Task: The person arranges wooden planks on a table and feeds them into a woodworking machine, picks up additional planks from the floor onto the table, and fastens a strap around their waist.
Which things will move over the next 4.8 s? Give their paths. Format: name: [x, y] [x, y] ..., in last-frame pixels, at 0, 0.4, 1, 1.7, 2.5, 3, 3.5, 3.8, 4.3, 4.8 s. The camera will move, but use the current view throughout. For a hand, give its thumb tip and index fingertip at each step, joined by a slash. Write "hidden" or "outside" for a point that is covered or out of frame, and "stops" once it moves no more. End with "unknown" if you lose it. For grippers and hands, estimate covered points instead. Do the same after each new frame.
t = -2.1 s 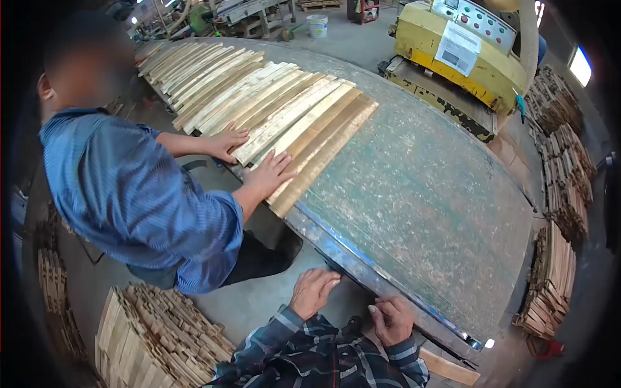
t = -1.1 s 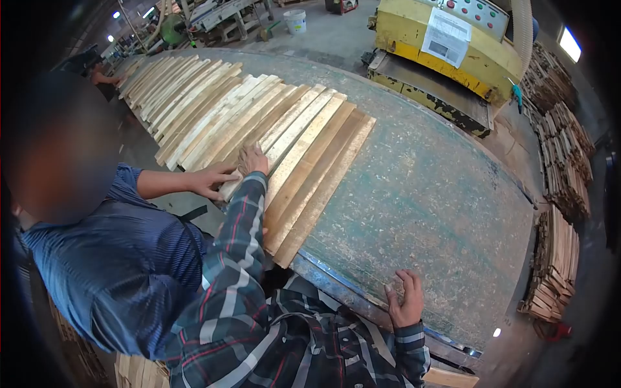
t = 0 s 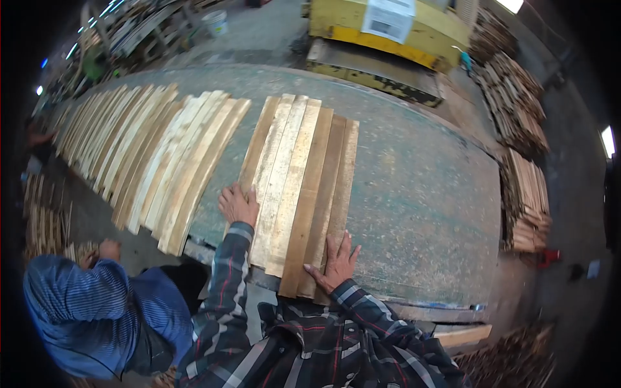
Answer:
batch of wooden planks: [299, 184] [357, 177] [359, 179] [359, 174] [356, 165] [361, 71] [357, 59] [351, 47] stops
pair of wooden planks: [206, 167] [206, 167] [213, 155] [294, 144] [301, 128] [315, 51] [312, 43] [309, 41] [309, 41] hidden
batch of wooden planks: [165, 155] [165, 155] [165, 155] [165, 155] [165, 155] [165, 155] [165, 155] [165, 155] [190, 159] [183, 156]
left hand: [252, 190]/[234, 183] [320, 178]/[305, 160] [203, 200]/[186, 186] [300, 185]/[283, 162] [312, 226]/[304, 190] [337, 81]/[329, 66] [334, 63]/[331, 49] [252, 115]/[251, 94] [126, 169]/[117, 170] [131, 166]/[122, 171]
right hand: [306, 266]/[331, 235] [363, 246]/[390, 221] [358, 278]/[389, 253] [356, 277]/[390, 251] [355, 254]/[386, 219] [375, 95]/[392, 84] [374, 75]/[385, 67] [360, 149]/[363, 136] [307, 229]/[314, 220] [213, 197]/[217, 182]

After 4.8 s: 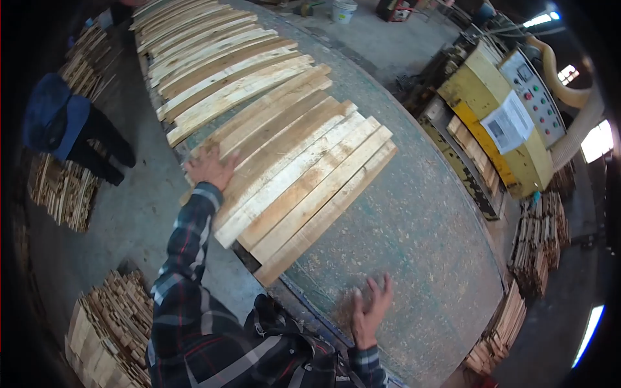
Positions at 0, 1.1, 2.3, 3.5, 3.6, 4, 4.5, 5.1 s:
batch of wooden planks: [291, 170] [398, 247] [410, 229] [477, 139] stops
left hand: [236, 153]/[213, 143] [349, 298]/[367, 274] [336, 269]/[355, 241] [457, 127]/[461, 113] [467, 87]/[474, 81] unknown
right hand: [358, 292]/[369, 281] [373, 332]/[406, 318] [370, 308]/[414, 295] [501, 207]/[497, 199] [551, 251]/[548, 228] unknown

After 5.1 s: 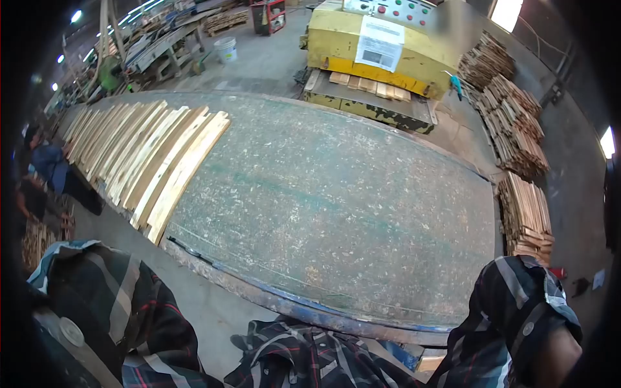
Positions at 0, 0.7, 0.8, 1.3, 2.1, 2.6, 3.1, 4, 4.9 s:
batch of wooden planks: [175, 165] [175, 165] [175, 165] [166, 163] [198, 172] [274, 192] [321, 193] [325, 179] [337, 100]

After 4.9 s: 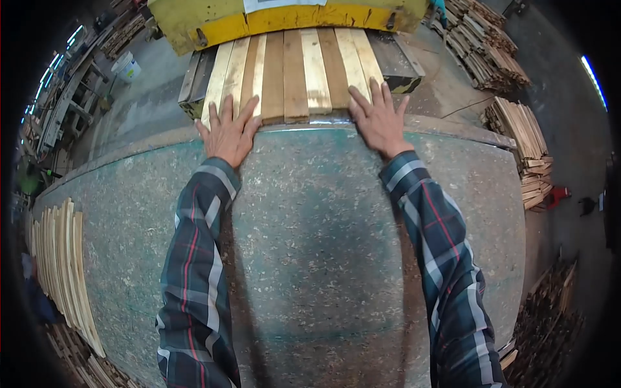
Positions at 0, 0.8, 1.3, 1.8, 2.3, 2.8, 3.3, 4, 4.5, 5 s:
batch of wooden planks: [291, 78] [269, 49] [269, 49] [269, 49] hidden hidden hidden hidden hidden hidden
batch of wooden planks: [70, 272] [70, 272] [70, 272] [86, 267] [83, 275] [100, 263] [193, 315] [231, 320] [205, 169] [225, 76]
left hand: [257, 120]/[253, 98] outside/[234, 378] [163, 376]/[142, 364] [66, 315]/[64, 317] [61, 313]/[60, 315] [63, 279]/[60, 282] [133, 325]/[115, 321] outside/[203, 374] [205, 287]/[174, 240] [188, 118]/[184, 98]
right hand: [347, 106]/[354, 87] [362, 383]/[380, 362] outside/[303, 375] [204, 356]/[220, 351] [175, 360]/[180, 354] [174, 360]/[191, 356] outside/[273, 380] outside [272, 317]/[301, 257] [257, 103]/[264, 82]

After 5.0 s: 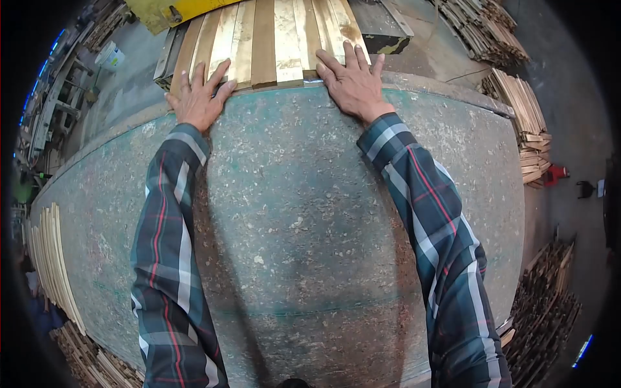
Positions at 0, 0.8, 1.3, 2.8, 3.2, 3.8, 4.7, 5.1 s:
batch of wooden planks: [267, 44] [232, 29] [232, 29] hidden hidden hidden hidden hidden
left hand: [234, 84]/[225, 64] [229, 357]/[209, 340] [230, 370]/[210, 356] [496, 352]/[493, 348] [474, 280]/[470, 279] [442, 246]/[430, 249] [454, 233]/[448, 231] [454, 246]/[443, 245]
right hand: [319, 69]/[321, 50] [320, 325]/[326, 295] outside [489, 370]/[489, 367] [515, 301]/[513, 298] [466, 232]/[467, 224] [456, 250]/[454, 241] [455, 260]/[442, 265]

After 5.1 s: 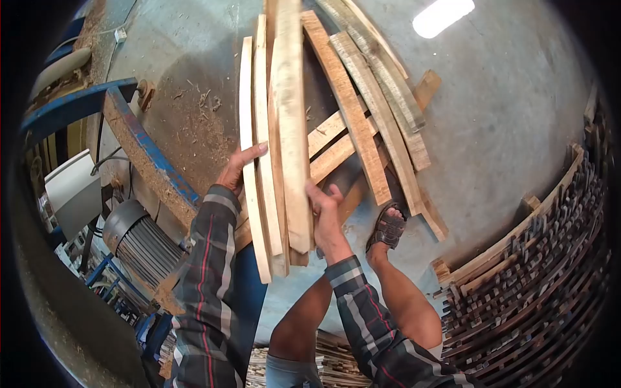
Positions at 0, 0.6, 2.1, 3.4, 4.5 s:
bundle of loose wooden planks: [279, 145] [301, 165] hidden [92, 339] [93, 339]
left hand: [264, 145]/[267, 145] [291, 172]/[295, 169] unknown
right hand: [304, 182]/[317, 186] [333, 203]/[311, 197] unknown

